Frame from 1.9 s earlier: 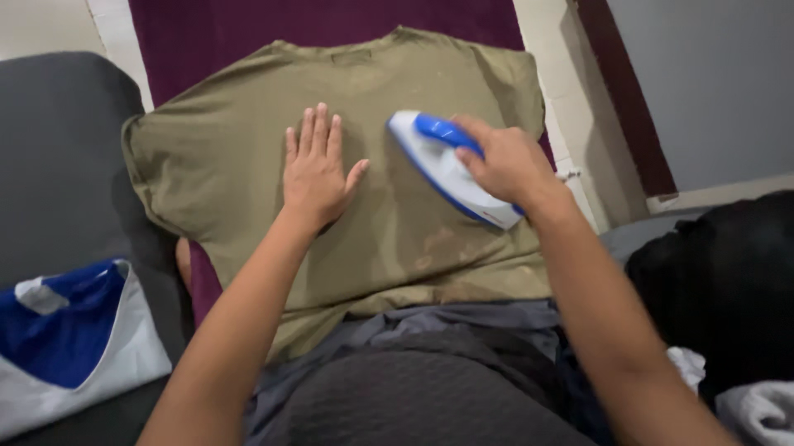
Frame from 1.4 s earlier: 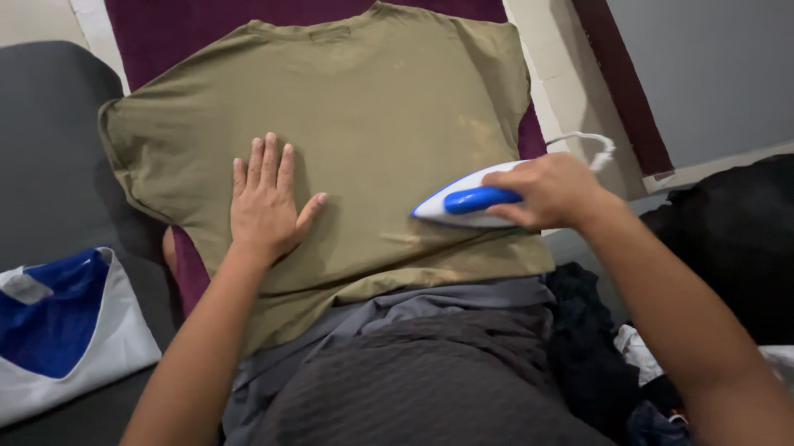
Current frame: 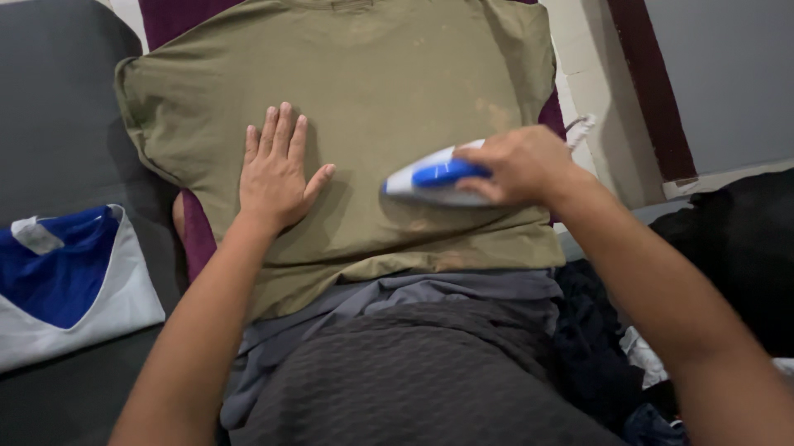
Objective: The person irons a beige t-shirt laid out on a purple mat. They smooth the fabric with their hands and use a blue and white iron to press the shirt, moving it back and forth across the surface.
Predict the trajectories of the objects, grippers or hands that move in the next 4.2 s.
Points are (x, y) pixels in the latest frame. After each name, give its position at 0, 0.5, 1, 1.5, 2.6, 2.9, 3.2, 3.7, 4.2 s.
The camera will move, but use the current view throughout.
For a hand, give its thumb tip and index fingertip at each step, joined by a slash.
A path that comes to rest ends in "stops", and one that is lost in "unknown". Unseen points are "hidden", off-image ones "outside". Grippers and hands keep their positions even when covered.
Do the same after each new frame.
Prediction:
blue and white iron: (454, 177) (414, 146) (385, 213) (302, 242) (225, 211) (268, 245) (357, 209) (318, 191) (251, 82)
left hand: (329, 168)/(298, 116) (296, 218)/(253, 165) (249, 229)/(213, 191) (218, 293)/(168, 242) (212, 303)/(161, 248) (211, 302)/(158, 248) (222, 265)/(156, 212) (232, 188)/(182, 150) (233, 193)/(182, 154)
right hand: (461, 188)/(459, 159) (406, 137)/(413, 111) (393, 229)/(378, 198) (308, 254)/(295, 220) (222, 225)/(211, 195) (277, 268)/(260, 241) (361, 212)/(354, 177) (317, 187)/(314, 160) (219, 44)/(230, 18)

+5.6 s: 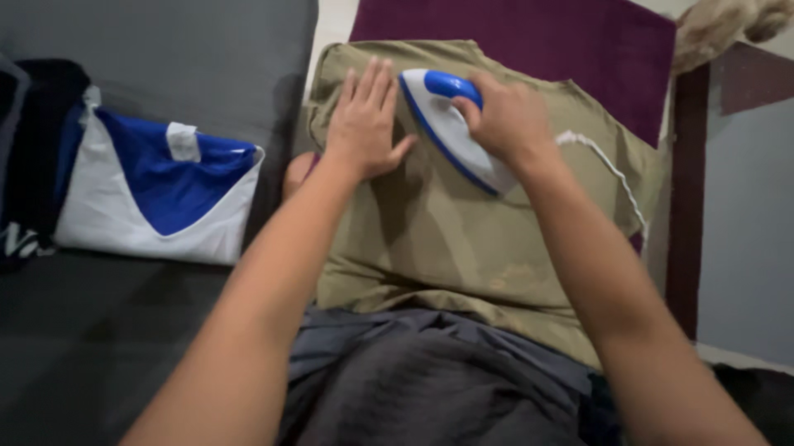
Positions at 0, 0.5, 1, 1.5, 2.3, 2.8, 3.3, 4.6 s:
blue and white iron: (457, 129) (472, 63) (532, 65) (748, 196) (739, 227) (744, 232) (683, 184) (621, 167)
left hand: (412, 140)/(385, 75) (407, 120)/(380, 54) (408, 115)/(380, 47) (526, 127)/(529, 78) (650, 165)/(647, 145) (681, 150)/(679, 124) (589, 80)/(588, 69) (579, 84)/(597, 49)
right hand: (453, 102)/(467, 82) (473, 40)/(482, 16) (533, 37)/(551, 14) (785, 185)/outside (760, 231)/(780, 221) (762, 236)/(785, 226) (696, 197)/(737, 167) (647, 151)/(684, 131)

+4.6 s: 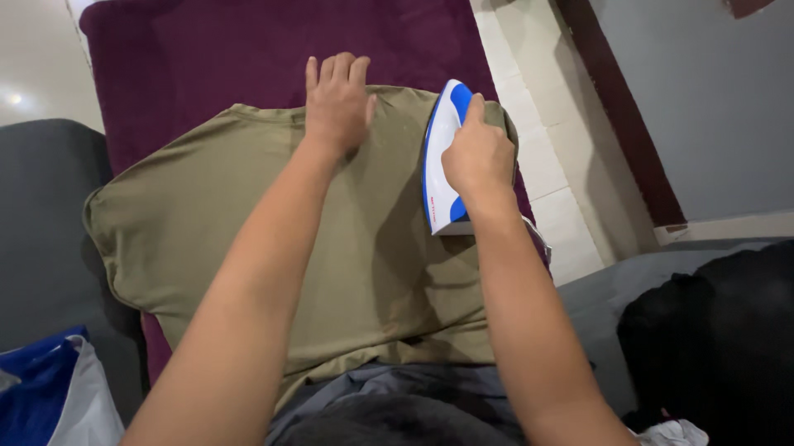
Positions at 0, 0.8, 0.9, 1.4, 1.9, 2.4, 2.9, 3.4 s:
blue and white iron: (452, 159) (401, 178) (410, 166) (432, 199) (444, 203) (447, 197) (451, 193) (459, 225)
left hand: (373, 100)/(364, 62) (317, 242)/(278, 192) stops
right hand: (461, 134)/(485, 94) (407, 155)/(410, 113) (415, 136)/(421, 94) (441, 173)/(452, 132) (455, 177)/(470, 139) (459, 171)/(476, 133) (464, 173)/(481, 136) (470, 206)/(488, 166)

